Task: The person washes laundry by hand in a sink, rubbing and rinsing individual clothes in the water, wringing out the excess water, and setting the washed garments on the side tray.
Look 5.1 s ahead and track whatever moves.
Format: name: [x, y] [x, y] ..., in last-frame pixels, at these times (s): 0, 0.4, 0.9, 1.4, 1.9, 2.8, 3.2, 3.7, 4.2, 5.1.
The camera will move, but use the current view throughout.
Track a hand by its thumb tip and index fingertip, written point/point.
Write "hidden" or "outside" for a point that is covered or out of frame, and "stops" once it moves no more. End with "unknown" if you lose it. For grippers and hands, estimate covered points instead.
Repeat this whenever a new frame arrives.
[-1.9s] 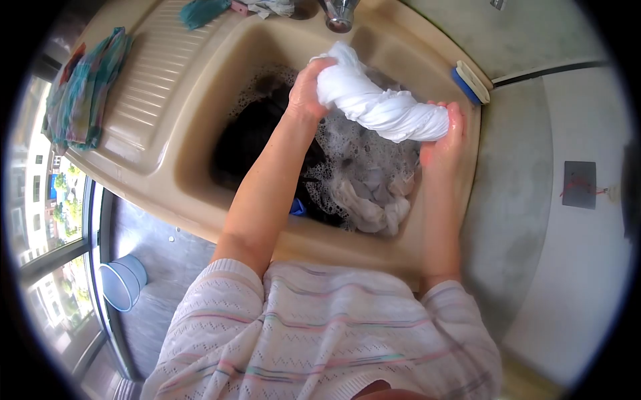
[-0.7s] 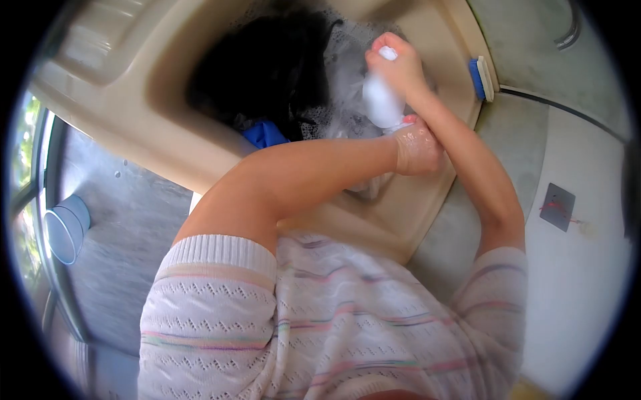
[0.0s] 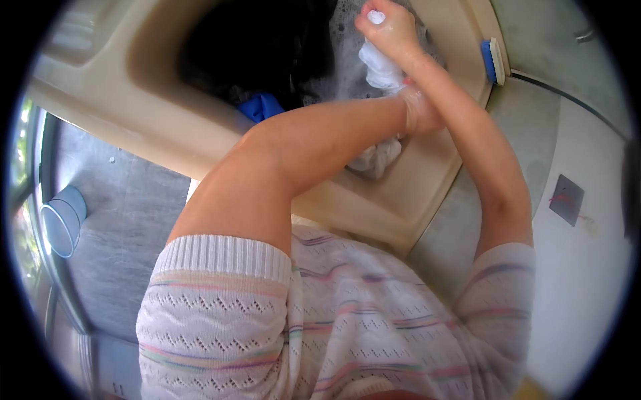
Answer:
white garment: [382, 66] [385, 67] [522, 74] [550, 61] hidden hidden hidden hidden hidden hidden
gray drawstring pants: [350, 60] [350, 60] [350, 60] [350, 60] [350, 60] [350, 60] [350, 60] [372, 61] [367, 63] [345, 60]
left hand: [434, 122]/[451, 114] [434, 123]/[449, 117] outside unknown
right hand: [359, 16]/[367, 17] [369, 18]/[375, 17] [602, 111]/[592, 97] unknown

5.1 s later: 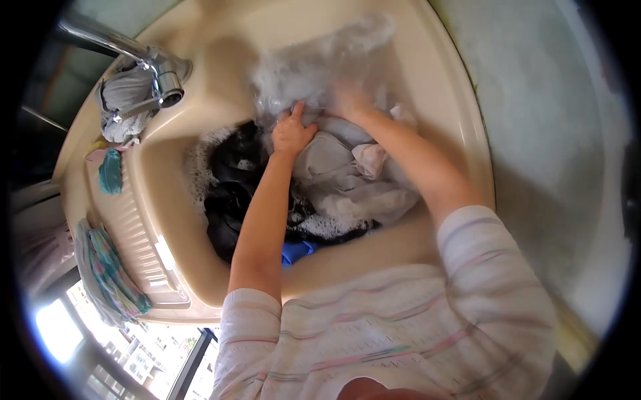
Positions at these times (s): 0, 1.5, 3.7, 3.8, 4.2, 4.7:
gray drawstring pants: [320, 120] [319, 122] hidden [250, 134] [308, 129] [309, 102]
left hand: [317, 127]/[298, 99] [306, 115]/[297, 99] unknown
right hand: [324, 108]/[334, 80] [326, 104]/[332, 94] unknown

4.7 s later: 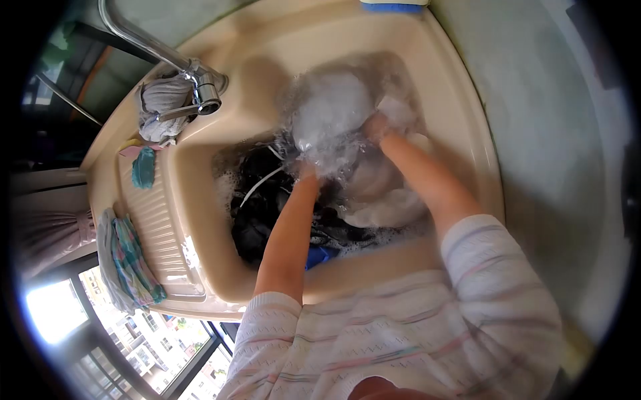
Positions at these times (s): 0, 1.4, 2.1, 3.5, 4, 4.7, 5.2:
gray drawstring pants: [333, 120] [298, 173] [322, 142] [325, 153] [326, 159] [328, 160] [322, 155]
left hand: [320, 171]/[315, 167] [190, 232]/[180, 185] [302, 145]/[293, 131] [287, 121]/[303, 124] [292, 136]/[309, 129] [322, 135]/[314, 133] [293, 120]/[304, 117]
right hand: [366, 119]/[363, 112] [397, 176]/[394, 168] [336, 96]/[342, 78] [339, 133]/[341, 119] [288, 135]/[295, 135] [342, 134]/[343, 120] [307, 123]/[312, 114]

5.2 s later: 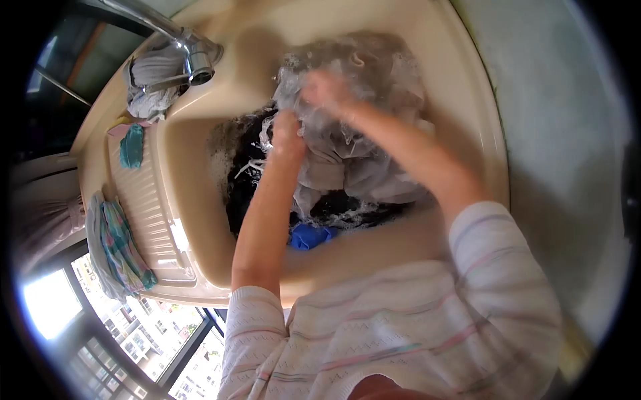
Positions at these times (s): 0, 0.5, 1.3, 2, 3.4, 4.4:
gray drawstring pants: [322, 130] [315, 109] [305, 110] [329, 116] [285, 129] [313, 129]
left hand: [292, 92]/[304, 89] [288, 145]/[279, 123] outside [193, 138]/[199, 121] [155, 166]/[161, 142] [241, 167]/[246, 175]
right hand: [307, 95]/[312, 86] [324, 140]/[333, 132] [306, 154]/[315, 152] [437, 10]/[436, 18] [422, 58]/[403, 51] [357, 45]/[357, 45]

